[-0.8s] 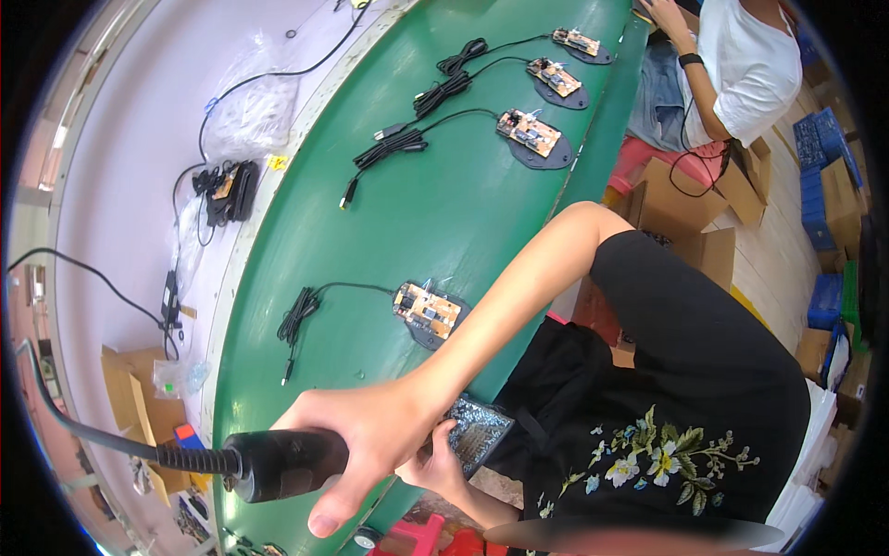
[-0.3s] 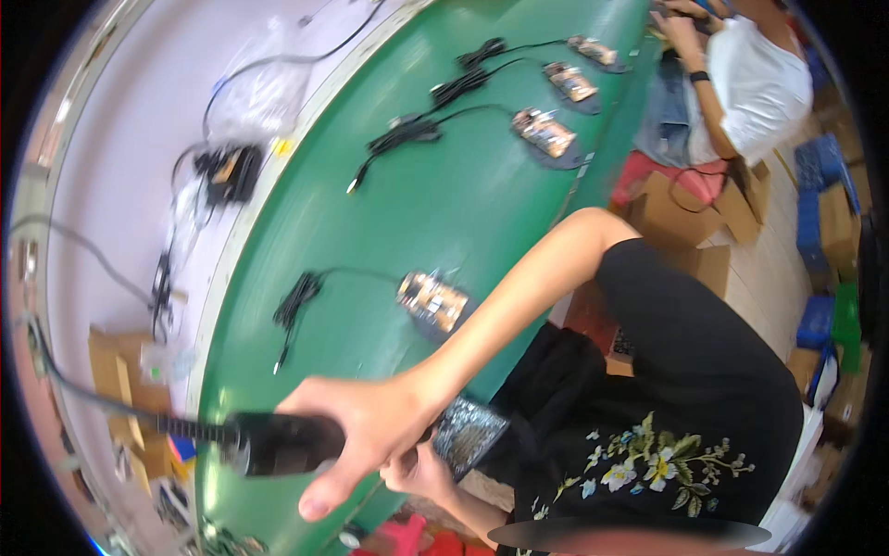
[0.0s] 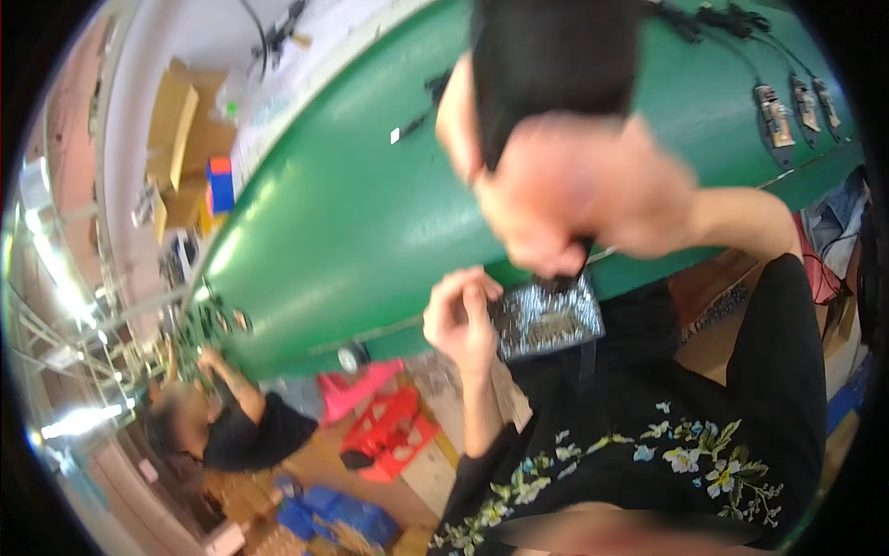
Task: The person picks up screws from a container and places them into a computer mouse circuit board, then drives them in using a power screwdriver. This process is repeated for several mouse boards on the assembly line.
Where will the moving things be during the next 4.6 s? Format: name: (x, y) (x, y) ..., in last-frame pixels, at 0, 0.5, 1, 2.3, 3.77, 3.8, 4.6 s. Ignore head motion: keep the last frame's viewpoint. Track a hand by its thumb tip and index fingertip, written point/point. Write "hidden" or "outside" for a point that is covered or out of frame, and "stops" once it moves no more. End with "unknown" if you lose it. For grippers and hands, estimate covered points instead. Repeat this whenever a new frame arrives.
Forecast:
black power screwdriver: (556, 90) (560, 136) (587, 170) (634, 168) (557, 95) (557, 97) (635, 78)
wired mouse base with circuit board: (242, 320) (242, 320) (242, 320) (242, 320) (250, 306) (250, 303) (411, 234)
small silver screw: hidden hidden (582, 273) (567, 278) (506, 277) (507, 277) (512, 233)
left hand: (481, 277)/(477, 270) (518, 283)/(513, 277) (583, 285)/(575, 262) (569, 287)/(555, 279) (261, 306)/(260, 310) (262, 302)/(260, 305) (475, 240)/(461, 236)
right hand: (493, 197)/(471, 187) outside/(496, 56) (612, 74)/(558, 57) (756, 221)/(646, 97) outside outside unknown

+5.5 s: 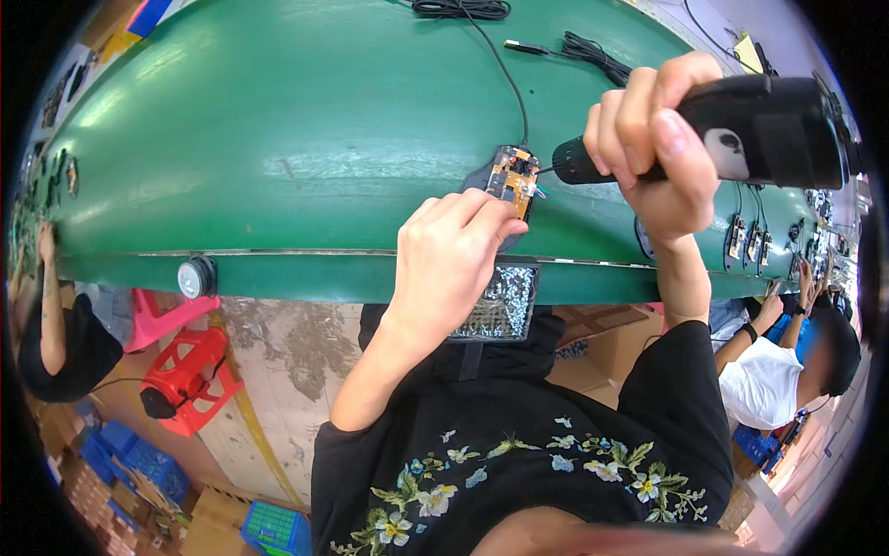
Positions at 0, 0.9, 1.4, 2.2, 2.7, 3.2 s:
black power screwdriver: (702, 136) (735, 234) (737, 248) (736, 268) (743, 181) (725, 164)
wired mouse base with circuit board: (511, 185) (532, 192) (541, 194) (560, 200) stops
left hand: (515, 226)/(508, 218) (526, 242)/(522, 230) (528, 243)/(521, 232) (539, 261)/(526, 247) (320, 336)/(319, 334) (376, 357)/(367, 344)
right hand: (681, 125)/(668, 98) (799, 293)/(788, 180) (795, 313)/(787, 187) (733, 381)/(758, 251) (772, 206)/(752, 127) (706, 175)/(702, 112)

